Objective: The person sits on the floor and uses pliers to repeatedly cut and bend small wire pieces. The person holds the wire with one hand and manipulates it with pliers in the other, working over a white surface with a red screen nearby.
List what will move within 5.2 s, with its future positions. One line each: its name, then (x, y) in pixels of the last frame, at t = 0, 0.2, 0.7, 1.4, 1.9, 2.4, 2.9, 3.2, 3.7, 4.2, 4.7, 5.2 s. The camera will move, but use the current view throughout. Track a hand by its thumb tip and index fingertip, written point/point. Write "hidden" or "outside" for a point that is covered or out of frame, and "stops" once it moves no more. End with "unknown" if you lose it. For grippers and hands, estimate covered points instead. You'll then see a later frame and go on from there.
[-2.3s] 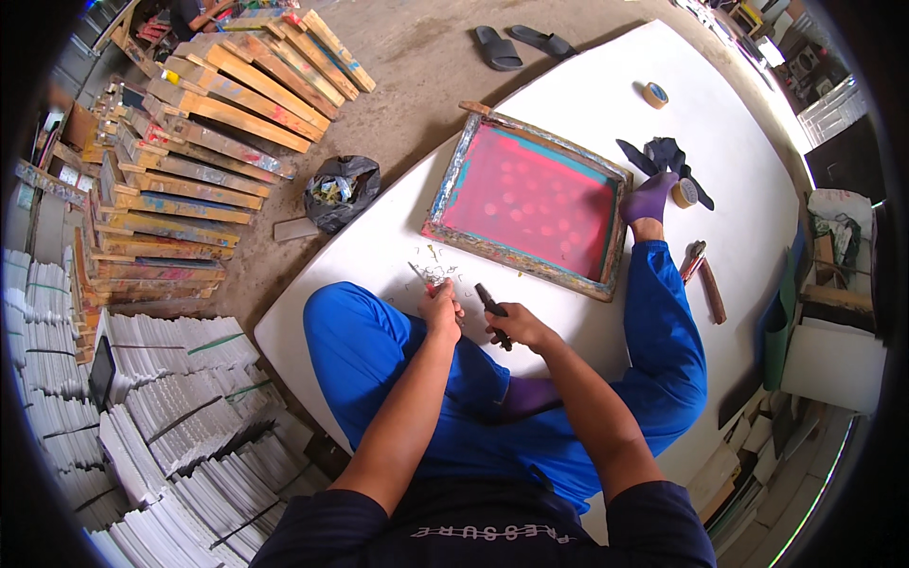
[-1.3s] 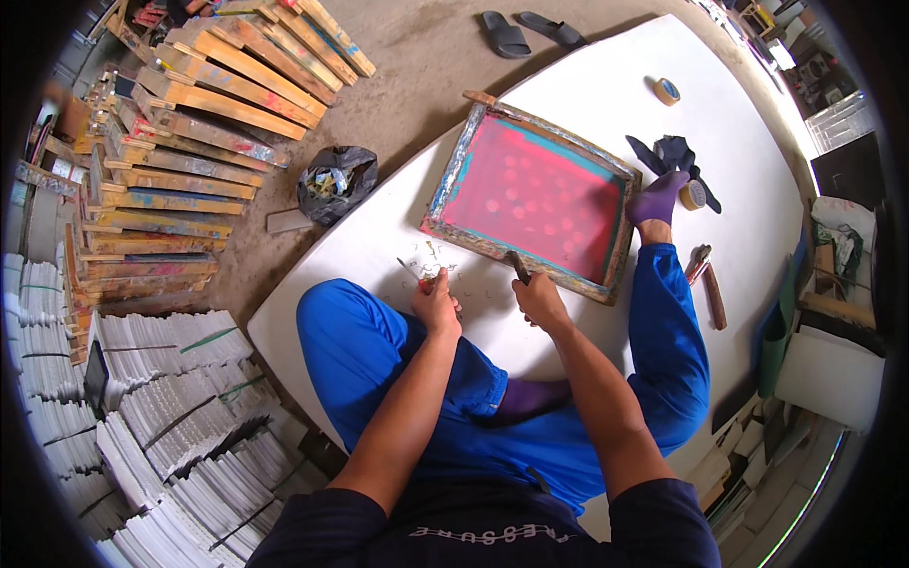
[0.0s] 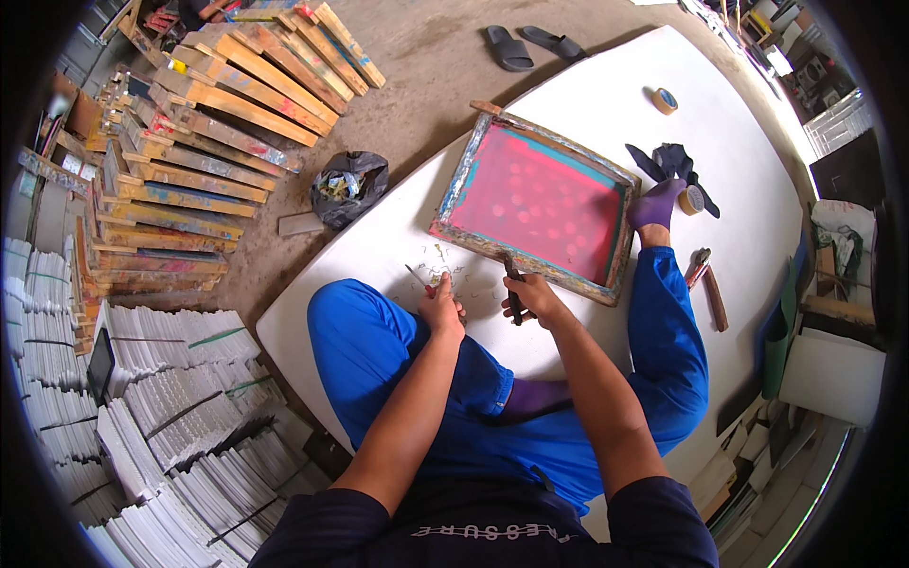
dark-handled pliers: (514, 288) (521, 282) (519, 282) (514, 296) (520, 285) (517, 281) (497, 308) (501, 301) (514, 283) (518, 275) (515, 279) (492, 306)
red-handled screwdriver: (429, 290) (431, 289) (440, 286) (427, 291) (433, 288) (437, 288) (457, 284) (432, 290) (435, 289) (437, 287) (439, 285) (451, 283)
left hand: (446, 272)/(446, 286) (448, 271)/(447, 285) (460, 275)/(459, 286) (446, 277)/(446, 287) (450, 274)/(449, 285) (453, 274)/(454, 283) (476, 280)/(474, 289) (453, 277)/(451, 286) (453, 274)/(451, 286) (454, 274)/(454, 287) (456, 271)/(457, 283) (471, 276)/(470, 286)
right hand: (506, 280)/(508, 291) (507, 279)/(516, 291) (513, 287)/(525, 289) (506, 293)/(507, 305) (510, 278)/(513, 287) (513, 286)/(523, 292) (493, 317)/(502, 315) (493, 303)/(495, 310) (505, 279)/(509, 286) (509, 280)/(513, 282) (509, 280)/(518, 283) (486, 315)/(494, 317)

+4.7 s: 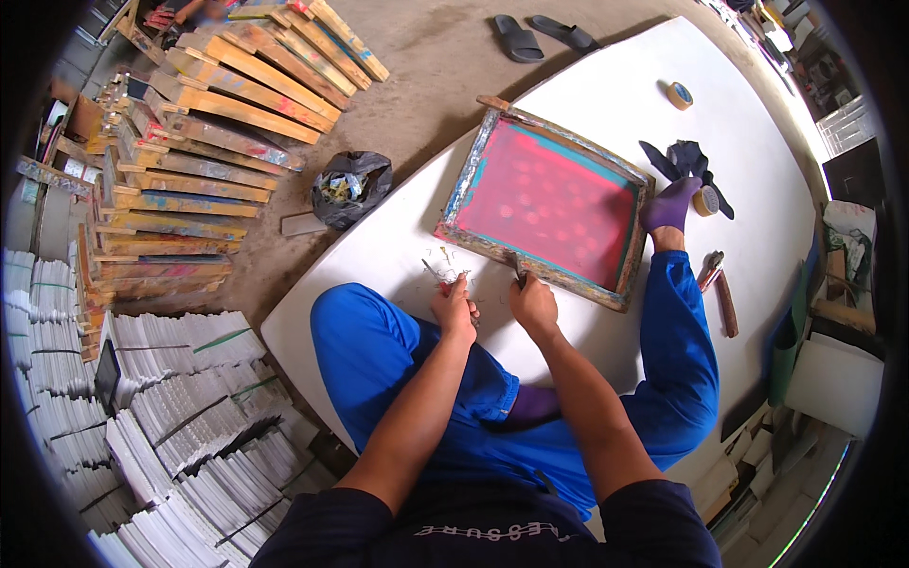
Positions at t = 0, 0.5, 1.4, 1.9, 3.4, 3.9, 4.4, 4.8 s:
dark-handled pliers: (523, 280) (499, 308) (520, 277) (519, 279) (513, 282) (517, 279) (501, 307) (509, 299)
right hand: (516, 282)/(526, 284) (492, 318)/(501, 319) (511, 278)/(522, 290) (514, 283)/(524, 287) (502, 278)/(510, 288) (513, 283)/(523, 286) (495, 318)/(505, 311) (504, 297)/(504, 302)

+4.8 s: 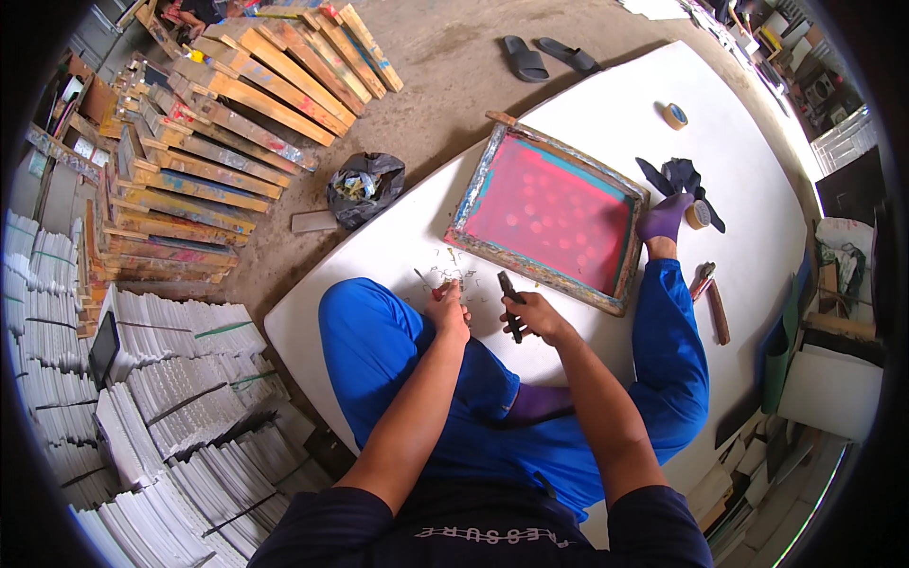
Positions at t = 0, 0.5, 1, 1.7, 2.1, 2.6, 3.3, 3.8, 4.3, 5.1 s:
dark-handled pliers: (511, 302) (520, 286) (520, 284) (501, 312) (511, 287) (514, 279) (515, 277) (498, 303) (509, 287) (510, 280)
right hand: (507, 299)/(506, 306) (515, 276)/(515, 289) (512, 285)/(522, 296) (493, 316)/(502, 321) (500, 283)/(506, 295) (509, 279)/(518, 276) (512, 279)/(524, 276) (490, 313)/(500, 315) (507, 275)/(502, 288) (506, 283)/(517, 290)

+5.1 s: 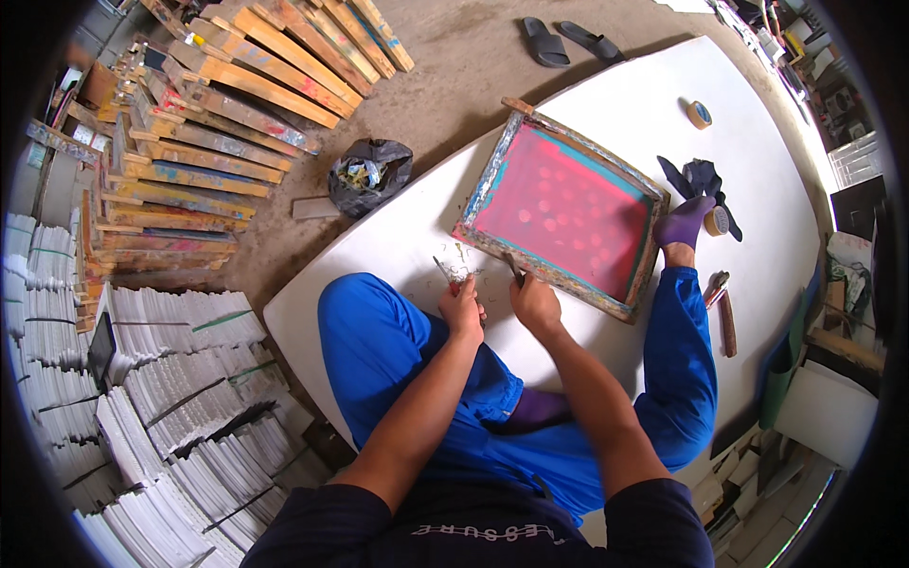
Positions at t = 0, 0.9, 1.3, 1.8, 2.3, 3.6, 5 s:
dark-handled pliers: (518, 278) (512, 302) (519, 284) (522, 278) (508, 297) (513, 273) (510, 283)
right hand: (514, 282)/(526, 289) (503, 298)/(504, 309) (513, 273)/(511, 284) (517, 282)/(518, 292) (504, 299)/(517, 302) (508, 280)/(521, 282) (503, 273)/(506, 287)

